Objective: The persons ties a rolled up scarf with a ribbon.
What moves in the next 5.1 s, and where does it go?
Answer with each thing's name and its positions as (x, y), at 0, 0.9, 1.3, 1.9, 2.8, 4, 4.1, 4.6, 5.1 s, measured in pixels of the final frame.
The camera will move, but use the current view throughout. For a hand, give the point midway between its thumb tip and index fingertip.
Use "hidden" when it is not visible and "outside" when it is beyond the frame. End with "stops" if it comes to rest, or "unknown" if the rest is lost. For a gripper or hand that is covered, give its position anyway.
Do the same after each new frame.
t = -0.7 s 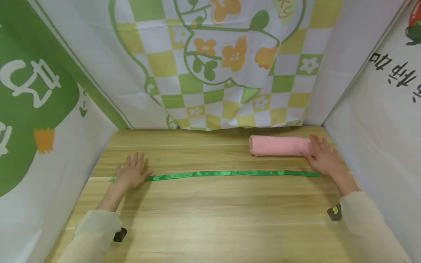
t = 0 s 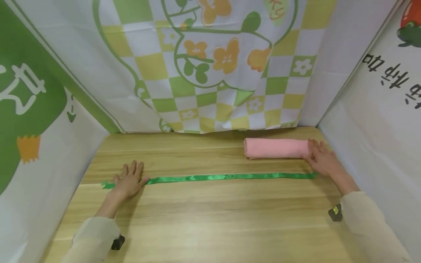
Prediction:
rolled pink scarf: (278, 149) (275, 148) (272, 149) (270, 148) (260, 128) (228, 132) (228, 132) (220, 133) (218, 145)
left hand: (143, 168) (217, 151) (244, 145) (247, 147) (232, 123) (210, 95) (208, 95) (199, 95) (201, 109)
right hand: (298, 146) (287, 146) (287, 152) (286, 150) (271, 141) (225, 163) (223, 165) (212, 182) (209, 193)

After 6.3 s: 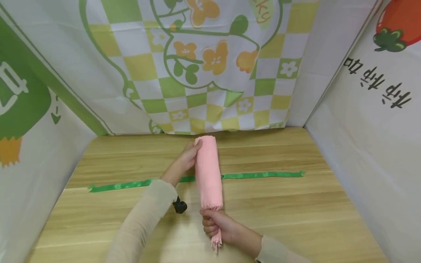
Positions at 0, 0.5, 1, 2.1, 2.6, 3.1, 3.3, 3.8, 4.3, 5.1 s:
green satin ribbon: (191, 179) (191, 179) (191, 179) (189, 177) (188, 178) (188, 175) (189, 178) (190, 177) (192, 170) (185, 169)
left hand: (198, 141) (198, 149) (192, 147) (183, 177) (183, 172) (180, 168) (181, 174) (186, 174) (187, 166) (189, 165)
right hand: (198, 212) (199, 212) (197, 221) (225, 177) (228, 174) (226, 164) (228, 166) (221, 171) (214, 170) (215, 165)

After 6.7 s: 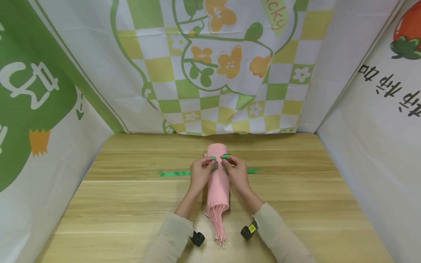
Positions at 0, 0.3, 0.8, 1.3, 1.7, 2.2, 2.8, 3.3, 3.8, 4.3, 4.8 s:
green satin ribbon: (214, 159) (215, 159) (220, 156) (219, 155) (218, 155) (218, 156) (218, 157) (221, 157) stops
right hand: (216, 158) (216, 158) (213, 158) (212, 155) (213, 154) (218, 153) (216, 158) (220, 152) (226, 149) (229, 148) (225, 148)

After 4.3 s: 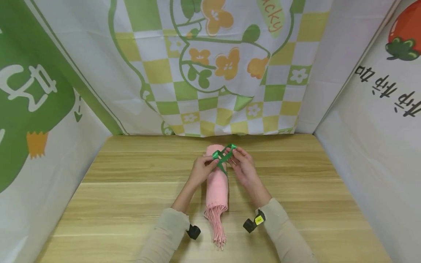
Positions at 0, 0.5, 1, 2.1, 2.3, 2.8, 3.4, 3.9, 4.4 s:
green satin ribbon: (222, 159) (223, 158) (223, 159) (212, 158) (211, 160) (217, 159) stops
left hand: (213, 160) (213, 160) (214, 165) (196, 153) (198, 154) (209, 157) stops
right hand: (227, 149) (223, 149) (215, 165) (225, 153) (223, 153) (214, 156) stops

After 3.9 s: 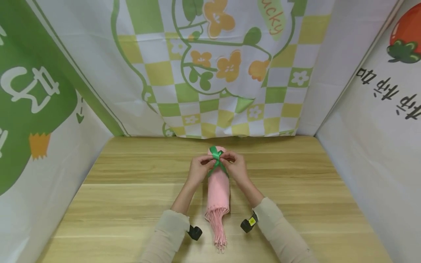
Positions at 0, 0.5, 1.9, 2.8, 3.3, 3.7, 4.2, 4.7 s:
green satin ribbon: (216, 158) (217, 159) (222, 166) (219, 172) stops
left hand: (211, 159) (211, 158) (204, 159) (156, 163) (156, 169) (199, 177) (197, 166) (195, 164)
right hand: (214, 158) (215, 155) (231, 150) (273, 160) (270, 165) (227, 181) (231, 167) (234, 162)

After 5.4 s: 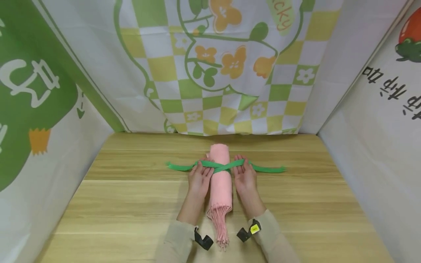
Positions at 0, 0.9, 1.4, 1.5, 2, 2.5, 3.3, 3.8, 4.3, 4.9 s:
green satin ribbon: (221, 167) (221, 171) (222, 160) stops
left hand: (197, 158) (208, 158) (215, 158) (217, 159) (216, 158) stops
right hand: (238, 156) (228, 153) (219, 153) (217, 154) (218, 156) (219, 153) (219, 167) (220, 162) (215, 159) (222, 149)

